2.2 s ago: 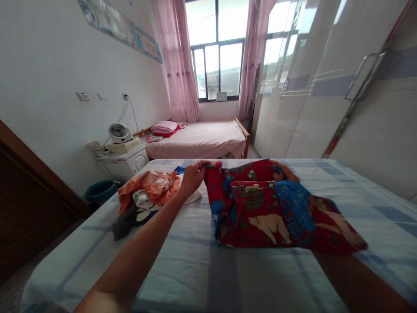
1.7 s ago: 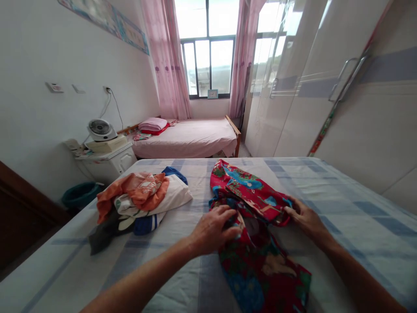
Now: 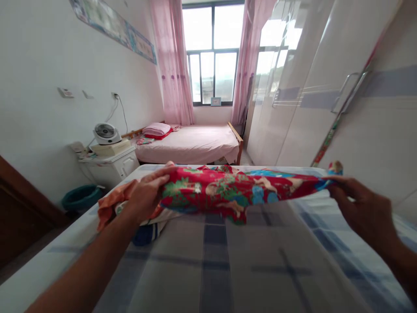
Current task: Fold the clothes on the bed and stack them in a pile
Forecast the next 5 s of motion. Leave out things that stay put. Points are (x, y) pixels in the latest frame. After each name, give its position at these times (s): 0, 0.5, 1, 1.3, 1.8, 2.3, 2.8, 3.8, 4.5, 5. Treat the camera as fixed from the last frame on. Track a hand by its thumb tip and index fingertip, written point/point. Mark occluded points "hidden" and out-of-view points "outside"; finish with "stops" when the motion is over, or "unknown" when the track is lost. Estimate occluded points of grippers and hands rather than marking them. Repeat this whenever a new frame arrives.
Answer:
red patterned shirt: (238, 189) (236, 227) (236, 221) (235, 221) (229, 212) (236, 207) (237, 215) (234, 190) (241, 188) (243, 210)
orange T-shirt: (117, 198) (117, 198) (122, 193) (129, 194) stops
pile of white, blue and grey clothes: (149, 226) (149, 226) (131, 213) (132, 216) stops
left hand: (174, 176)/(178, 169) (179, 200)/(183, 195) (163, 188)/(162, 190) (184, 177)/(185, 176) (196, 173)/(194, 176) (190, 160)/(188, 154) (168, 239)/(186, 229) (181, 184)/(183, 187) (183, 185)/(184, 173) (183, 220)/(186, 202)
right hand: (328, 188)/(323, 178) (306, 213)/(303, 210) (301, 215)/(298, 214) (281, 187)/(279, 186) (260, 171)/(261, 174) (281, 155)/(282, 154) (325, 234)/(314, 218) (297, 181)/(294, 181) (323, 176)/(324, 165) (316, 213)/(312, 202)

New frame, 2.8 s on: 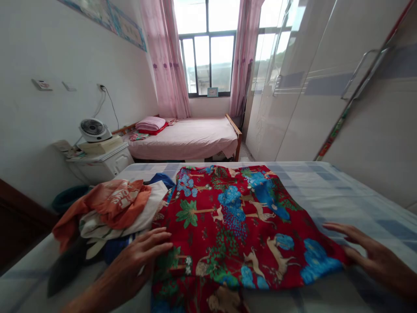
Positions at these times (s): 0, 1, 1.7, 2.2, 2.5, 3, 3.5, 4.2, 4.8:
red patterned shirt: (235, 224) (231, 193) (239, 192) (242, 216) (238, 216) (242, 216) (243, 214) (244, 211) (236, 217)
left hand: (152, 257)/(174, 245) (169, 189)/(172, 191) (167, 194)/(170, 178) (169, 235)/(175, 210) (168, 240)/(179, 215) (177, 228)/(183, 215) (188, 223)/(187, 205) (201, 239)/(209, 223) (206, 198)/(208, 191)
right hand: (337, 244)/(323, 225) (304, 182)/(300, 181) (338, 177)/(338, 163) (326, 219)/(321, 205) (324, 227)/(320, 214) (274, 227)/(266, 220) (235, 220)/(230, 209) (227, 244)/(218, 228) (257, 191)/(253, 184)

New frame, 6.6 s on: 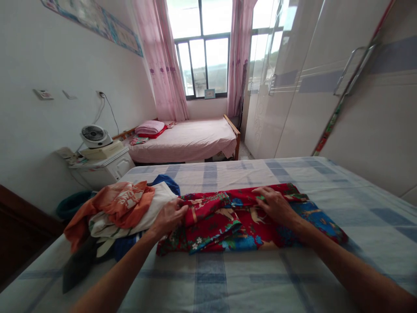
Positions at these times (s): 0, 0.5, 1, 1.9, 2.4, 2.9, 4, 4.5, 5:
red patterned shirt: (244, 220) (247, 218) (244, 219) (255, 216) (259, 216) (285, 214) (283, 214) (288, 196) (274, 170)
left hand: (190, 205)/(189, 206) (198, 201)/(198, 192) (190, 195)/(188, 190) (184, 208)/(176, 217) (187, 222)/(183, 220) (280, 186)/(279, 181) (261, 214)/(255, 199) (257, 199)/(261, 184) (240, 142)/(241, 143)
right hand: (258, 197)/(252, 192) (287, 185)/(291, 187) (281, 184)/(281, 176) (234, 218)/(224, 207) (222, 222)/(215, 211) unknown

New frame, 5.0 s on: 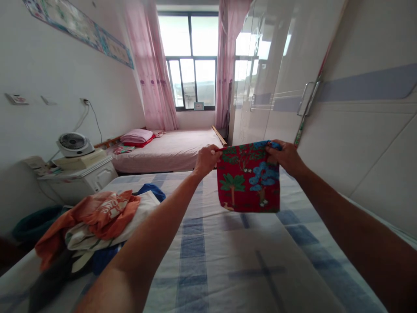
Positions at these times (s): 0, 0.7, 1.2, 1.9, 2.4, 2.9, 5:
red patterned shirt: (249, 177) (230, 196) (231, 195) (231, 193) (233, 193) (233, 195) hidden
left hand: (221, 153)/(221, 153) (210, 218)/(214, 219) (209, 217)/(214, 216) (215, 201)/(213, 209) (216, 201)/(214, 206) (208, 188)/(206, 195) (205, 207)/(205, 199)
right hand: (265, 149)/(265, 148) (265, 213)/(265, 208) unknown

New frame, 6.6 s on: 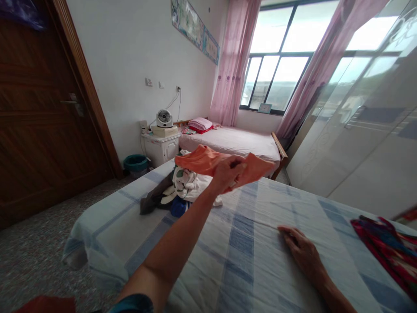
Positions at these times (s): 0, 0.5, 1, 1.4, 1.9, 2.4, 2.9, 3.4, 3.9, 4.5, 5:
orange T-shirt: (218, 163) (277, 220) (279, 221) (284, 200) (303, 226) (268, 243) (298, 201) (275, 226) (277, 228) (282, 227) (282, 227)
left hand: (245, 166)/(247, 165) (237, 191)/(234, 187) (235, 192)/(236, 193) (229, 157)/(227, 159) (237, 172)/(234, 174) (236, 201)/(238, 197) (243, 152)/(245, 150) (229, 213)/(225, 216) (232, 213)/(230, 209) (229, 202)/(228, 205) (236, 202)/(233, 204)
right hand: (285, 235)/(279, 229) (303, 237)/(299, 223) (317, 237)/(313, 229) (350, 235)/(352, 234) unknown

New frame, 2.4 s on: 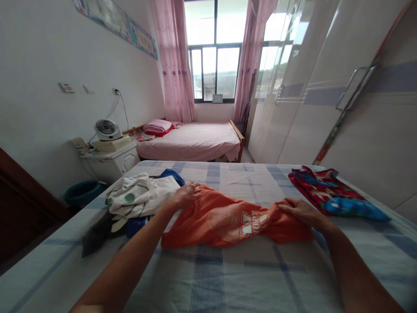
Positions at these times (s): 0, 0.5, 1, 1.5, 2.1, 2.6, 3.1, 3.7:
orange T-shirt: (231, 221) (237, 177) (233, 204) (235, 205) (237, 202) (234, 204) (242, 138) (236, 200)
left hand: (199, 195)/(201, 189) (187, 145)/(189, 143) (190, 209)/(189, 214) (196, 207)/(195, 205) (190, 198)/(191, 201) (193, 196)/(194, 199) (196, 110)/(198, 109) (200, 232)/(202, 229)
right hand: (280, 204)/(283, 207) (305, 178)/(305, 174) (283, 196)/(281, 195) (287, 195)/(286, 194) (291, 192)/(290, 193) (286, 199)/(280, 196) (308, 124)/(309, 116) (305, 216)/(303, 216)

